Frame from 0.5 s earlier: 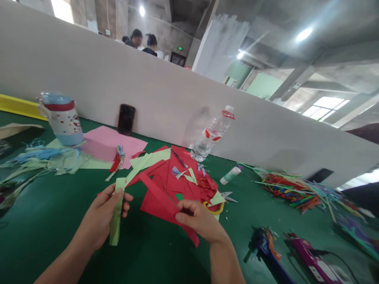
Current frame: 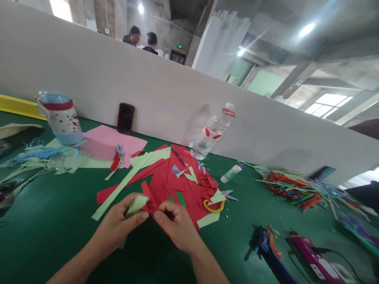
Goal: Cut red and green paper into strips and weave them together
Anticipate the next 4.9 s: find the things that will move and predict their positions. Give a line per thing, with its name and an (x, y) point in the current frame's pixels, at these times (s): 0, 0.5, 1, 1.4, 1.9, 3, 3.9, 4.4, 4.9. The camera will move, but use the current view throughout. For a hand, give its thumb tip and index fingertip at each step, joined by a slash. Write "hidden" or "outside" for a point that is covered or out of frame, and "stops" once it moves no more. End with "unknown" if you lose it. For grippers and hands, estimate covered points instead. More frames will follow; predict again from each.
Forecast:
light green paper strip: (133, 210) (137, 214) (116, 216) (120, 216) (122, 218) (119, 210) (133, 206) (131, 221) (143, 220)
left hand: (149, 211)/(146, 203) (152, 213)/(148, 211) (129, 188)/(123, 196) (133, 192)/(132, 193) (139, 197)/(135, 195) (135, 193)/(129, 192) (148, 207)/(141, 205) (144, 199)/(145, 212) (155, 212)/(150, 231)
right hand: (154, 211)/(159, 220) (152, 216)/(153, 205) (169, 207)/(163, 189) (169, 196)/(168, 199) (168, 197)/(171, 201) (175, 192)/(174, 198) (151, 215)/(147, 211) (165, 200)/(161, 191) (153, 210)/(154, 211)

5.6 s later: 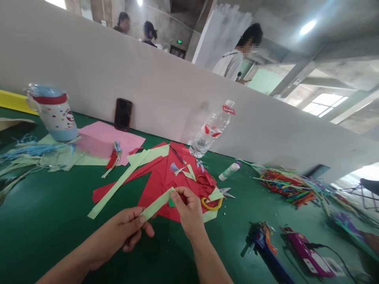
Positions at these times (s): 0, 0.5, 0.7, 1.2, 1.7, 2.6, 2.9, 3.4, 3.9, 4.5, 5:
light green paper strip: (151, 211) (151, 215) (141, 227) (149, 218) (148, 222) (120, 245) (129, 241) (132, 195) (134, 192) (134, 195) (131, 200)
red paper strip: hidden hidden (175, 227) hidden hidden (160, 232) (154, 229) (171, 213) (172, 209) (171, 192) (163, 202)
left hand: (152, 212)/(150, 233) (151, 220)/(155, 228) (151, 224)/(156, 227) (153, 217)/(154, 230) (154, 225)/(155, 234) (131, 209)/(128, 205) (124, 209)/(121, 206) (112, 203)/(105, 200) (115, 205)/(112, 198) (115, 205)/(110, 202) (120, 206)/(110, 205)
right hand: (172, 190)/(171, 197) (172, 191)/(171, 198) (163, 198)/(164, 205) (160, 200)/(161, 208) (162, 199)/(163, 206) (152, 209)/(152, 192) (146, 212)/(145, 204) (169, 191)/(165, 195) (171, 191)/(166, 192) (176, 188)/(183, 177) (173, 189)/(176, 178)

